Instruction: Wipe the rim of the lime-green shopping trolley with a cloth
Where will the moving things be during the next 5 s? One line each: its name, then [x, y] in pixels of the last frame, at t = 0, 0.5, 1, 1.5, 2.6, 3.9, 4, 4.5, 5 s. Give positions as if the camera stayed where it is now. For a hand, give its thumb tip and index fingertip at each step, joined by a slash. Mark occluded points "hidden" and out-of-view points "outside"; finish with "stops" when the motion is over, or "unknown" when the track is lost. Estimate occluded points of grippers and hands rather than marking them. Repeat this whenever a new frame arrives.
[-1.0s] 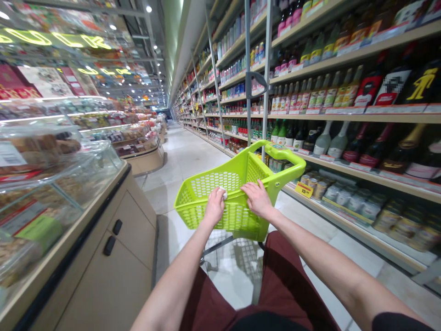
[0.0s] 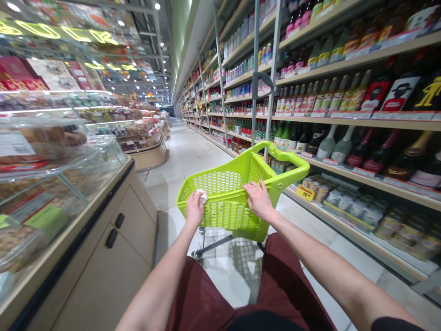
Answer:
small white cloth: [203, 197] [211, 215] [181, 204] [190, 223] [204, 220] [221, 205] [225, 196] [232, 200] [242, 222]
left hand: [203, 203]/[207, 195] [209, 214]/[210, 207] [172, 227]/[175, 227] [187, 229]/[187, 225] [196, 234]/[197, 230] [216, 234]/[215, 224] [218, 233]/[217, 223] [224, 232]/[224, 222] [231, 233]/[231, 220]
right hand: [250, 198]/[241, 188] [211, 222]/[211, 206] [185, 216]/[178, 215] [197, 223]/[186, 219] [203, 230]/[199, 227] [227, 219]/[220, 216] [230, 211]/[221, 208] [236, 215]/[228, 211] [245, 231]/[238, 228]

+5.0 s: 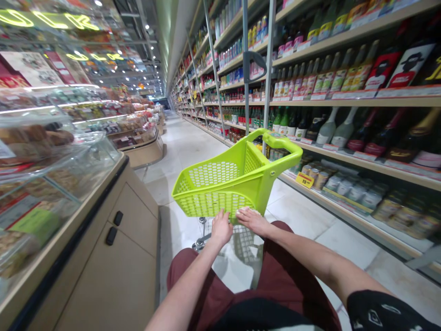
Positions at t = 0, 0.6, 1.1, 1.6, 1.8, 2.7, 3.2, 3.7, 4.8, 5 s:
small white cloth: [240, 213] [254, 187] [255, 206] [244, 190] [243, 197] [217, 183] [204, 197] [206, 210] [188, 213] [186, 211]
left hand: [229, 224]/[228, 212] [236, 218]/[237, 203] [239, 219]/[241, 203] [231, 219]/[232, 203] [229, 220]/[229, 205] [210, 222]/[209, 207] [200, 224]/[199, 210] [192, 228]/[191, 214] [179, 233]/[177, 220] [181, 232]/[179, 219]
right hand: [243, 222]/[236, 219] [260, 202]/[252, 196] [259, 216]/[251, 212] [249, 203]/[240, 198] [246, 211]/[237, 207] [222, 199]/[212, 195] [210, 209]/[202, 207] [206, 222]/[201, 220] [190, 223]/[189, 223] [191, 222]/[186, 221]

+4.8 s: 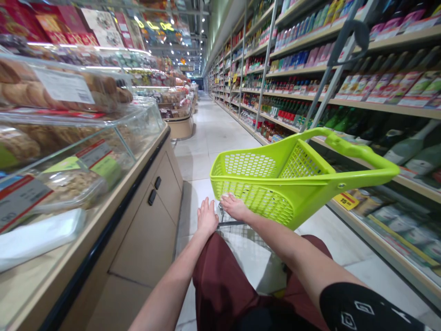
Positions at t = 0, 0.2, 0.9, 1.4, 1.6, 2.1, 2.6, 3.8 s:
small white cloth: [224, 199] [225, 196] [249, 188] [266, 208] [267, 186] [281, 211] [367, 176] [304, 181]
left hand: [215, 216]/[213, 202] [217, 215]/[215, 202] [236, 214]/[235, 199] [248, 216]/[248, 200] [252, 215]/[252, 199] [258, 216]/[260, 200] [280, 216]/[283, 199] [264, 217]/[267, 201]
right hand: [224, 209]/[222, 208] [229, 209]/[223, 206] [252, 205]/[243, 198] [267, 218]/[258, 213] [272, 205]/[262, 196] [282, 223]/[272, 216] [357, 195]/[351, 181] [307, 200]/[299, 189]

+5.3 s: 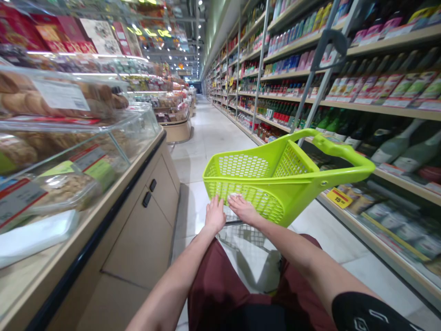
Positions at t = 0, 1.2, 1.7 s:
small white cloth: [233, 198] [215, 196] [236, 182]
left hand: [222, 215]/[222, 200] [206, 216]/[205, 203] [217, 213]/[217, 199]
right hand: [233, 210]/[227, 206] [215, 206]/[212, 204] [238, 198]/[229, 192]

